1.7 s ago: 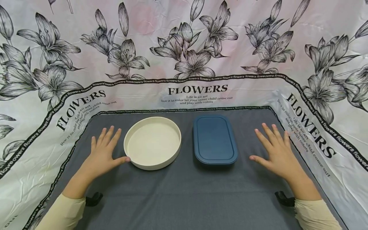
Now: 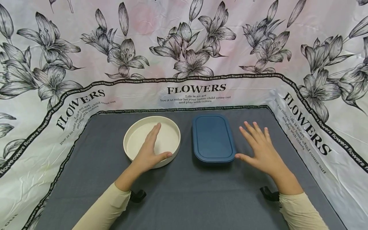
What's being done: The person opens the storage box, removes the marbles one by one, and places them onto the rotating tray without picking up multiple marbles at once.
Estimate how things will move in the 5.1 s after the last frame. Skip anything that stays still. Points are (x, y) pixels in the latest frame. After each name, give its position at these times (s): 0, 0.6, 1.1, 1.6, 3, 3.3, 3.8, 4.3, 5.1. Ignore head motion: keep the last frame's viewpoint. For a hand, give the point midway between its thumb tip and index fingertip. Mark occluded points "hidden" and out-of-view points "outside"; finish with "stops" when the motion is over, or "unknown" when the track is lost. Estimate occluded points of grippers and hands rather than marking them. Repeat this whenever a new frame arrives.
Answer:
left hand: (170, 137) (189, 144) (197, 144) (199, 146) (202, 148) stops
right hand: (240, 142) (234, 143) (230, 145) (227, 146) (218, 156) (218, 156) (218, 157) (219, 156) (221, 151)

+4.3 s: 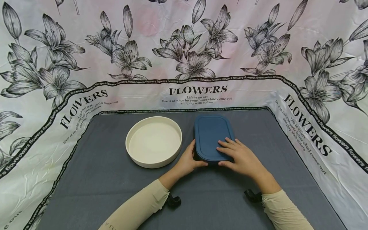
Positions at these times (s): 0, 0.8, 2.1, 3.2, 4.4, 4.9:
blue box lid: (215, 138) (215, 135) (231, 120) (262, 129) (261, 140) (260, 141)
right hand: (220, 156) (223, 152) (247, 132) (283, 136) (285, 151) (284, 153)

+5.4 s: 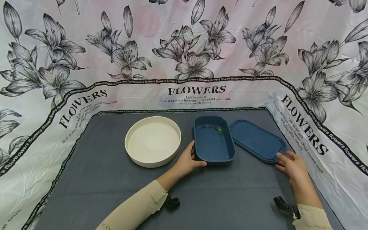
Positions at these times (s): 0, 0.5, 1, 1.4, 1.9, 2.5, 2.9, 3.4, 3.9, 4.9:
left hand: (203, 150) (202, 149) (198, 145) (190, 140) (172, 138) (145, 135) (135, 138) (132, 141) (134, 144) (136, 148)
right hand: (284, 151) (281, 149) (277, 147) (275, 147) (272, 144) (270, 138) (263, 131) (254, 125) (245, 119) (221, 114)

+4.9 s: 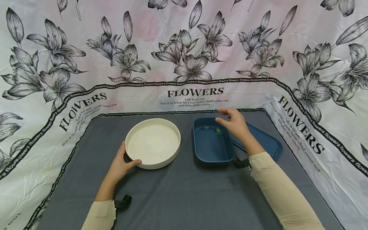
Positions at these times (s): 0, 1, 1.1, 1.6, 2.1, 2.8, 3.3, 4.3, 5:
small brownish glass marble: hidden hidden hidden hidden hidden (197, 129) (195, 124) (176, 119) (158, 122)
right hand: (219, 115) (205, 124) (205, 125) (203, 127) (203, 128) (203, 128) (201, 123) (185, 119) (167, 122)

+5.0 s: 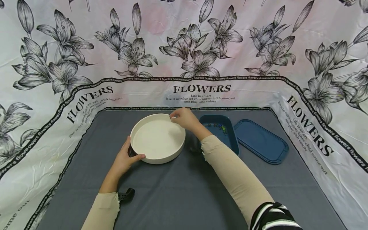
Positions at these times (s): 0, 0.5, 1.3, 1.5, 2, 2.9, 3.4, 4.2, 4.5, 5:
small brownish glass marble: (171, 119) (164, 129) (157, 158) stops
right hand: (173, 118) (168, 129) (167, 132) (174, 127) (194, 123) (211, 122) (213, 123) (211, 125) (210, 123) (209, 119)

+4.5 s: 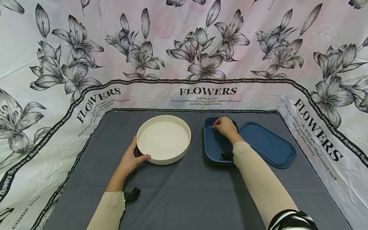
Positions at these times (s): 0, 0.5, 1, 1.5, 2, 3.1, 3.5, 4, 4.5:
small brownish glass marble: (213, 127) (212, 122) (210, 119) (207, 117) (202, 115) (184, 117) (175, 120) (168, 127) (164, 140)
right hand: (216, 125) (214, 121) (212, 118) (209, 116) (204, 114) (186, 116) (178, 120) (172, 127) (176, 123)

